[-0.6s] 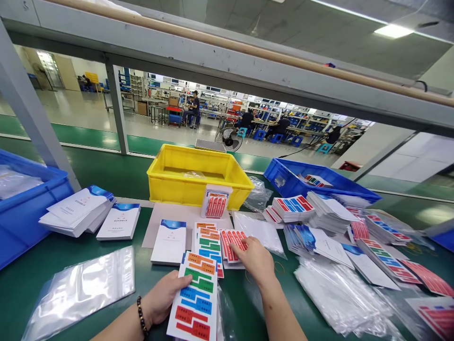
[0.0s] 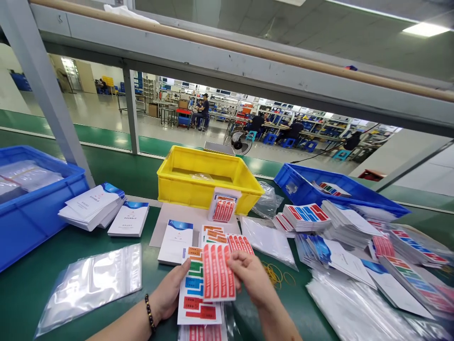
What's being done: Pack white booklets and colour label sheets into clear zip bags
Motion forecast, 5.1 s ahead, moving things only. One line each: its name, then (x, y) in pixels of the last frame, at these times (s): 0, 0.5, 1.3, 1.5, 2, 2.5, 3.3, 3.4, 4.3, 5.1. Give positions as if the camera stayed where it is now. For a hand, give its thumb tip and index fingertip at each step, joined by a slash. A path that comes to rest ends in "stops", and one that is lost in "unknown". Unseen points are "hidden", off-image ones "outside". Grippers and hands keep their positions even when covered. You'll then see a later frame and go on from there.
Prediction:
multicolour label sheet: (194, 286) (208, 281) (219, 263) (214, 272) hidden hidden hidden hidden hidden hidden
red label sheet: (219, 272) (207, 285) (216, 268) (212, 276) (193, 329) (203, 331) (206, 331) (206, 331) (206, 331) hidden
clear zip bag: (203, 331) (203, 331) (206, 325) (207, 331) (194, 321) (203, 323) (206, 325) (206, 325) (206, 325) hidden
clear zip bag: (92, 285) (92, 285) (92, 285) (92, 285) (92, 285) (92, 285) (92, 285) (92, 285) (106, 285) (176, 290)
left hand: (194, 258)/(208, 269) (209, 296)/(212, 293) (205, 291)/(203, 300) (203, 290)/(200, 300) (199, 272)/(197, 280) (204, 278)/(196, 285) (186, 262)/(191, 257) (176, 260)/(181, 252) (141, 284)/(136, 301) (202, 276)/(191, 291)
right hand: (227, 259)/(229, 266) (222, 262)/(223, 261) (231, 253)/(231, 253) (227, 257)/(227, 256) (210, 289)/(208, 295) (212, 286)/(210, 282) (212, 277)/(210, 281) (209, 283)/(204, 274) (193, 305)/(184, 300) (198, 286)/(196, 295)

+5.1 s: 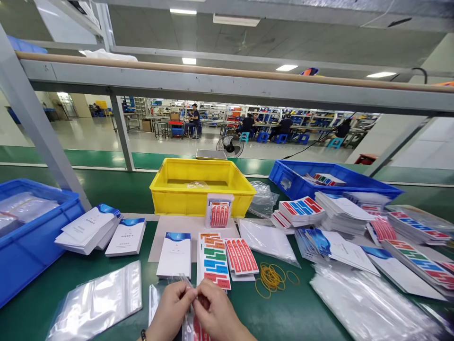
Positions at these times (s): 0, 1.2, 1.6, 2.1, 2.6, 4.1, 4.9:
clear zip bag: (174, 305) (195, 325) (191, 338) (215, 329) stops
white booklet with blue top: (175, 254) (175, 254) (174, 255) (192, 287) (192, 305) hidden hidden
multicolour label sheet: (214, 260) (214, 260) (214, 260) (214, 260) (216, 260) (197, 310) (197, 305)
left hand: (199, 287)/(189, 304) (187, 306)/(182, 318) (194, 321)/(186, 336) (185, 281)/(195, 278) (192, 292)/(201, 286) (198, 287)/(202, 294) (197, 283)/(200, 288)
right hand: (197, 298)/(196, 307) (203, 298)/(209, 308) (181, 274)/(176, 271) (213, 257)/(207, 256) (225, 239)/(224, 245) (231, 255)/(240, 253) (250, 244)/(257, 252)

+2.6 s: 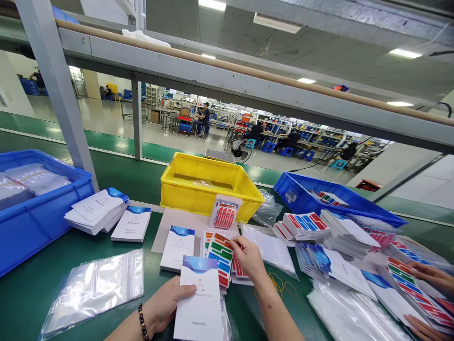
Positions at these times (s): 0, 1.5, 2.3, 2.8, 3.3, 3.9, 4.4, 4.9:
clear zip bag: (226, 322) (226, 322) (226, 322) (226, 322) (209, 328) (210, 333) (197, 328) (204, 328)
multicolour label sheet: (220, 259) (202, 304) (201, 299) (200, 301) (225, 251) (213, 271) hidden hidden
red label sheet: (240, 266) (238, 254) (247, 260) (201, 286) (223, 254) (210, 279) (194, 335) (202, 335)
left hand: (201, 287)/(208, 282) (207, 283)/(207, 289) (206, 279)/(206, 284) (202, 276)/(209, 281) (200, 298)/(203, 304) (202, 290)/(200, 297) (200, 279)/(197, 280) (204, 286)/(195, 291)
right hand: (232, 240)/(230, 246) (234, 256)/(243, 255) (255, 248)/(261, 258) (208, 273)/(216, 281) (236, 252)/(234, 249) (222, 262)/(219, 258) (208, 296)/(203, 297) (210, 287)/(212, 292)

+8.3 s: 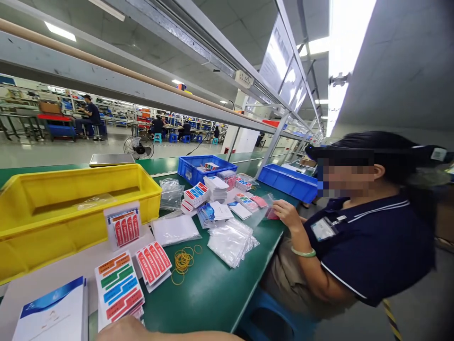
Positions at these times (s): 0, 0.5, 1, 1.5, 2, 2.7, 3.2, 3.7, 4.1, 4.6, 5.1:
white booklet with blue top: (50, 317) (50, 317) (50, 317) outside outside outside outside outside hidden hidden hidden
multicolour label sheet: (118, 287) (118, 287) (118, 287) (118, 287) (118, 287) (121, 288) (121, 282) (124, 289) outside outside outside

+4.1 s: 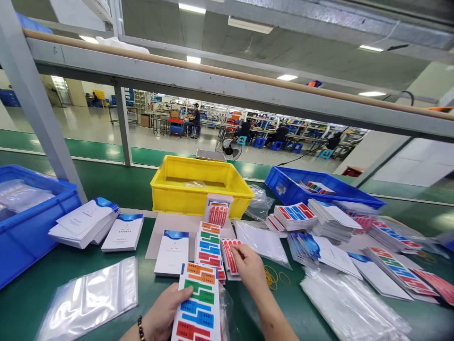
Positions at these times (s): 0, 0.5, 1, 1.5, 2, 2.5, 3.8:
clear zip bag: (226, 313) (226, 313) (226, 313) (226, 313) (226, 313) (204, 334) (195, 330)
multicolour label sheet: (196, 305) (196, 305) (196, 308) (192, 292) (197, 311) (212, 265) hidden
red label sheet: (232, 256) (232, 253) (235, 256) (227, 264) (195, 294) (209, 268) (195, 333)
left hand: (198, 285)/(203, 288) (197, 288)/(202, 291) (199, 286)/(202, 289) (187, 268)/(198, 274) (199, 292)/(205, 289) (198, 301)/(201, 311) (196, 284)/(190, 291)
right hand: (230, 250)/(228, 253) (231, 254)/(240, 252) (235, 254)/(243, 256) (234, 252)/(234, 262) (209, 270)/(209, 266) (224, 255)/(225, 253) (206, 293)/(205, 294)

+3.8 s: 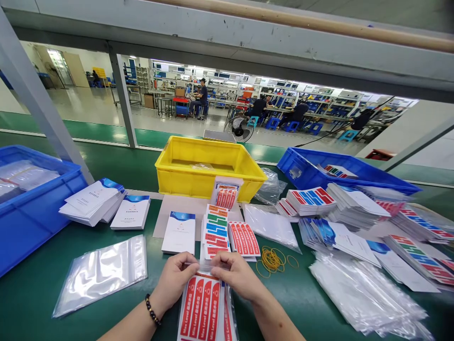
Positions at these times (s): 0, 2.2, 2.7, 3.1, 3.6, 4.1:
clear zip bag: (201, 305) (205, 327) outside hidden hidden hidden
red label sheet: (201, 308) (205, 325) outside hidden hidden hidden
stack of filled zip bags: hidden hidden hidden outside (233, 330) (240, 315)
right hand: (212, 272)/(211, 274) (198, 314)/(202, 288) outside/(205, 312) outside/(244, 330) outside/(258, 285) (241, 303)/(228, 297)

